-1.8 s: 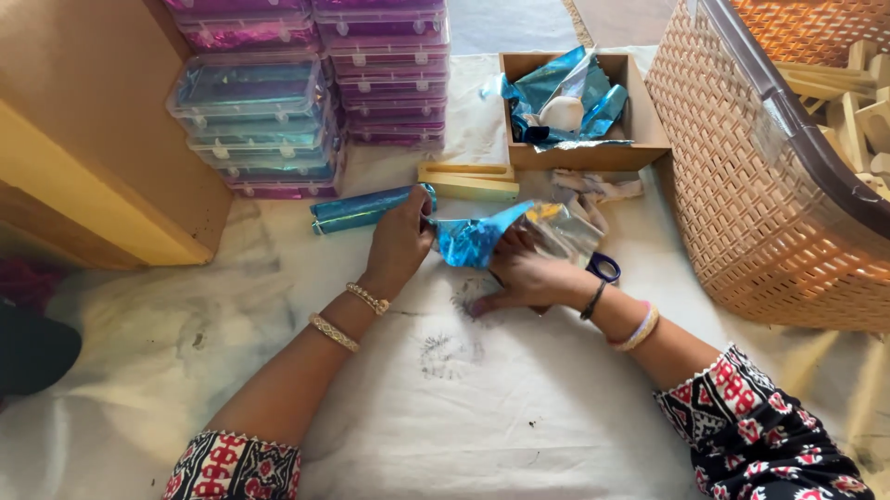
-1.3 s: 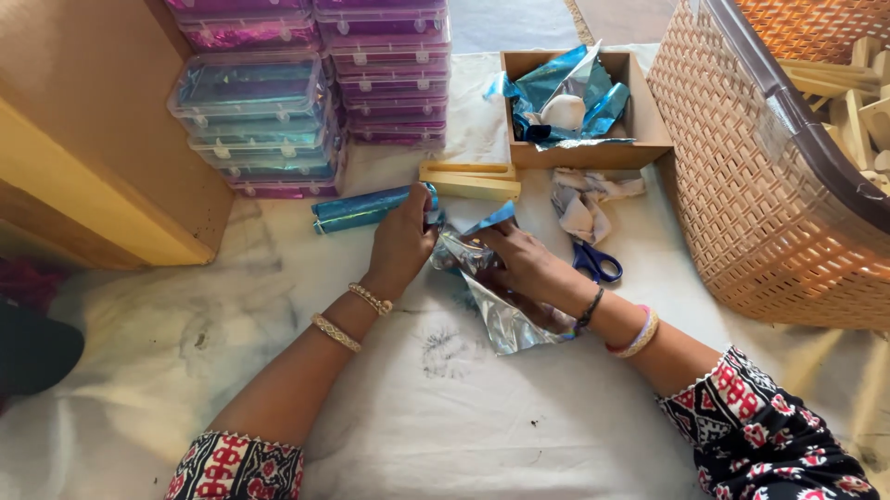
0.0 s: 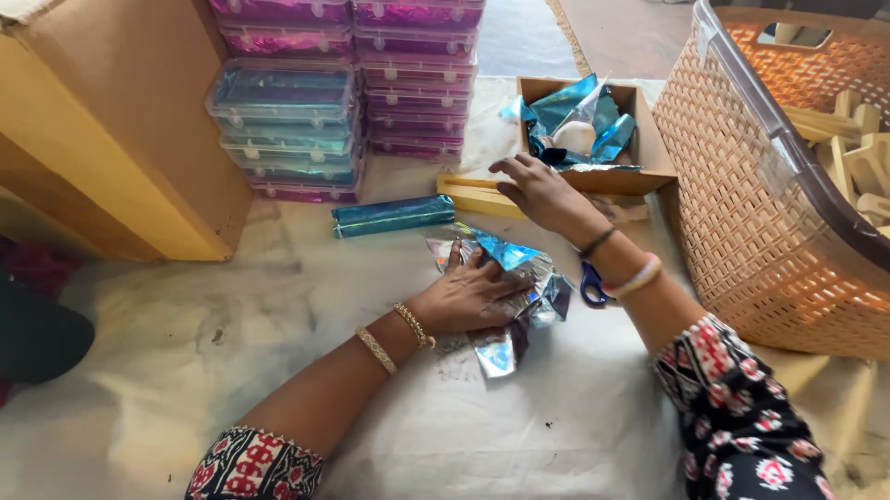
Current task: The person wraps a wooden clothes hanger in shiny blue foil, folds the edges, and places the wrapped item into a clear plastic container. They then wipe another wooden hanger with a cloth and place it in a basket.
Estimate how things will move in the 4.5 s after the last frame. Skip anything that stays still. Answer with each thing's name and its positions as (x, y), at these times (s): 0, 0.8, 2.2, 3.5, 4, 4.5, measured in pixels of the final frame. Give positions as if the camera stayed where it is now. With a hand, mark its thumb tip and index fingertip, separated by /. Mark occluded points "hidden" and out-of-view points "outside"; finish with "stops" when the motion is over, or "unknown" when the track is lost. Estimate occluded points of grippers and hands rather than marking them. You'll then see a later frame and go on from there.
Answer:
blue and silver foil sheet: (508, 285) (502, 285) (512, 327) (508, 318) (507, 307) (510, 314)
pale wooden hanger piece: (480, 196) (486, 201) (506, 235) (506, 259) (505, 258) (516, 258)
left hand: (507, 320)/(531, 284) (504, 325)/(516, 299) (473, 238)/(483, 231) (478, 263)/(485, 238) (466, 257)/(477, 246) (475, 281)/(483, 249)
right hand: (498, 189)/(495, 171) (487, 221)/(483, 178) (508, 261)/(519, 224) (532, 297)/(526, 268) (543, 280)/(532, 263) (545, 281)/(547, 238)

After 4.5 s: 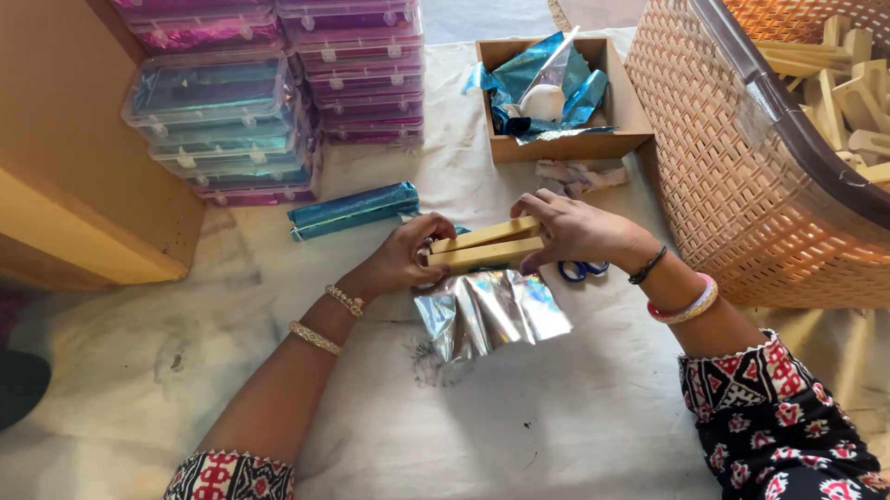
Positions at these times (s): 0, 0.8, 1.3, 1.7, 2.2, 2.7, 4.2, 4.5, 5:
blue and silver foil sheet: (487, 303) (467, 292) (486, 317) (491, 310) (494, 304) (499, 300) (476, 247) (476, 260) (472, 258)
pale wooden hanger piece: (485, 244) (505, 219) (438, 245) (475, 243) (469, 246) (475, 257) (476, 230) stops
left hand: (446, 273)/(451, 239) (453, 277)/(459, 214) (460, 277)/(462, 205) (457, 285)/(459, 196) (441, 264)/(434, 236) (447, 282)/(440, 248) (452, 258)/(447, 234) (468, 285)/(463, 283) (449, 257)/(447, 232)
right hand: (519, 265)/(517, 219) (543, 236)/(535, 201) (482, 280)/(466, 251) (512, 259)/(505, 223) (504, 260)/(502, 225) (511, 278)/(504, 236) (514, 242)/(493, 219) (501, 248)/(489, 220) (502, 251)/(492, 220)

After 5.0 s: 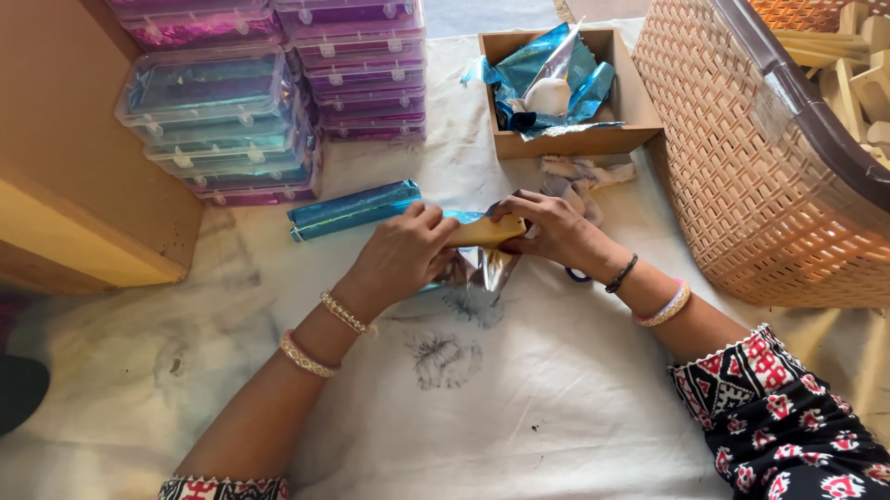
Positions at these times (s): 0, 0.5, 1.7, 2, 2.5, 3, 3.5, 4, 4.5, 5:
blue and silver foil sheet: (476, 258) (473, 248) (455, 235) (464, 263) (472, 245) (482, 242) (478, 244) (476, 265) (480, 263) (484, 255)
pale wooden hanger piece: (480, 232) (480, 231) (465, 226) (462, 234) (479, 228) (475, 235) (471, 242) (466, 250) hidden hidden
left hand: (452, 257)/(450, 231) (431, 244)/(452, 230) (412, 231)/(437, 214) (436, 250)/(435, 220) (428, 240)/(431, 228) (416, 248)/(433, 219) (415, 250)/(427, 226) (466, 334)/(463, 314) (431, 268)/(434, 258) (470, 296)/(475, 234)
right hand: (506, 251)/(495, 220) (503, 252)/(487, 220) (500, 242)/(493, 218) (510, 280)/(508, 270) (510, 257)/(521, 247) (508, 217)/(496, 209) (510, 245)/(499, 221) (504, 246)/(500, 221) stops

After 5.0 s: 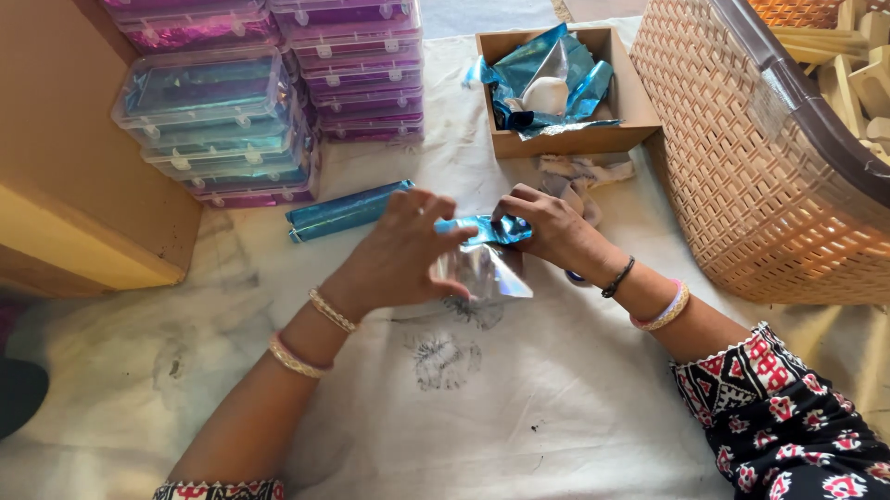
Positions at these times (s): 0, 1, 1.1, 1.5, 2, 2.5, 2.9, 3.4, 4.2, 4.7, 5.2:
blue and silver foil sheet: (483, 256) (462, 249) (455, 246) (467, 253) (472, 261) (476, 260) (476, 256) (477, 259) (458, 261) stops
pale wooden hanger piece: hidden (467, 250) (466, 250) (463, 250) (458, 255) (481, 246) (466, 244) (440, 241) (442, 243) (428, 251) hidden
left hand: (469, 297)/(472, 234) (507, 301)/(511, 288) (499, 288)/(507, 270) (499, 294)/(503, 274) (499, 276)/(491, 269) (484, 278)/(488, 260) (469, 283)/(483, 244) (460, 288)/(480, 242) (429, 263)/(396, 222) (433, 269)/(396, 220) (435, 279)/(437, 245)
right hand: (500, 247)/(498, 222) (506, 240)/(500, 219) (506, 239)/(500, 219) (500, 247)/(499, 219) (501, 248)/(499, 219) (503, 227)/(503, 214) (496, 221)/(501, 216) (499, 245)/(493, 226) (502, 244)/(498, 225) (507, 248)/(496, 230) (509, 243)/(503, 242)

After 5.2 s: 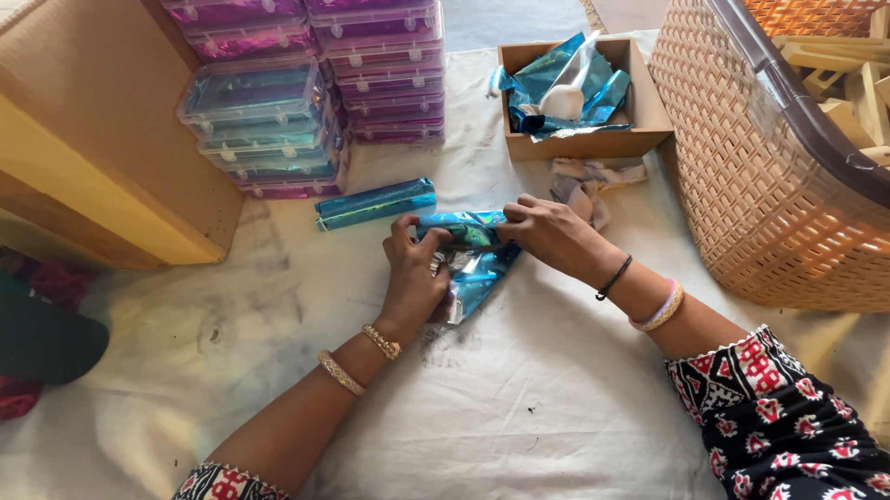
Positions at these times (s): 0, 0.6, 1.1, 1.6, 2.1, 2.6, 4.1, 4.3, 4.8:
left hand: (445, 270)/(448, 237) (447, 274)/(455, 230) (442, 266)/(444, 238) (443, 266)/(445, 241) (443, 265)/(443, 240) (438, 265)/(436, 234) (446, 272)/(452, 255) (459, 275)/(451, 263) (472, 313)/(468, 296)
right hand: (515, 238)/(509, 237) (518, 238)/(496, 226) (517, 244)/(503, 240) (524, 245)/(510, 241) (499, 229)/(493, 217) (500, 243)/(477, 229) stops

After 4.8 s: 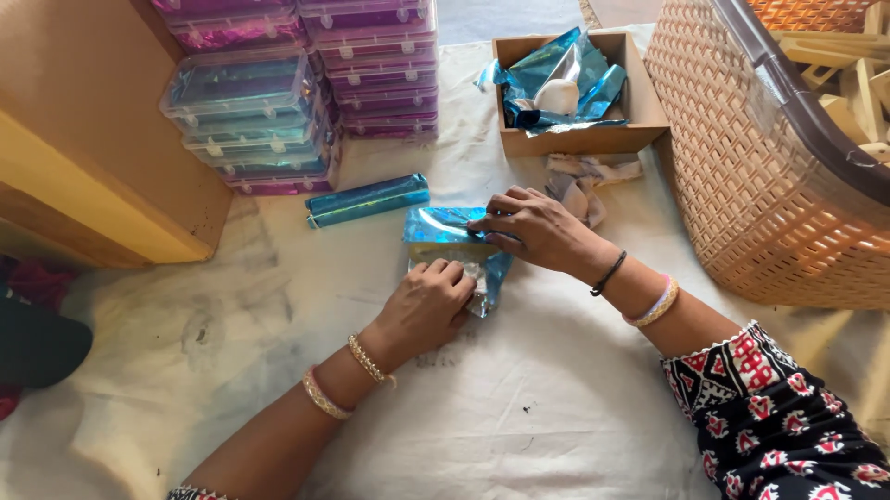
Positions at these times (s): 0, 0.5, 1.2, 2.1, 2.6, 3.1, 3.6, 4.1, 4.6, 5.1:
blue and silver foil sheet: (459, 250) (460, 263) (458, 244) (462, 235) (470, 247) (487, 213) (483, 214) (474, 209) (475, 210) (481, 215)
left hand: (465, 310)/(460, 293) (457, 221)/(455, 200) (442, 239)/(465, 204) (453, 241)/(463, 215) (448, 237)/(462, 215) (451, 240)/(456, 233) (456, 263)/(455, 205) (442, 212)/(427, 206) (448, 203)/(425, 200) (438, 207)/(426, 179)
right hand: (492, 240)/(471, 227) (495, 238)/(476, 228) (491, 248)/(474, 230) (484, 254)/(480, 226) (510, 249)/(489, 216) (502, 185)/(522, 181) (499, 183)/(518, 173) (500, 180)/(517, 167) (502, 184)/(515, 159) (511, 197)/(520, 178)

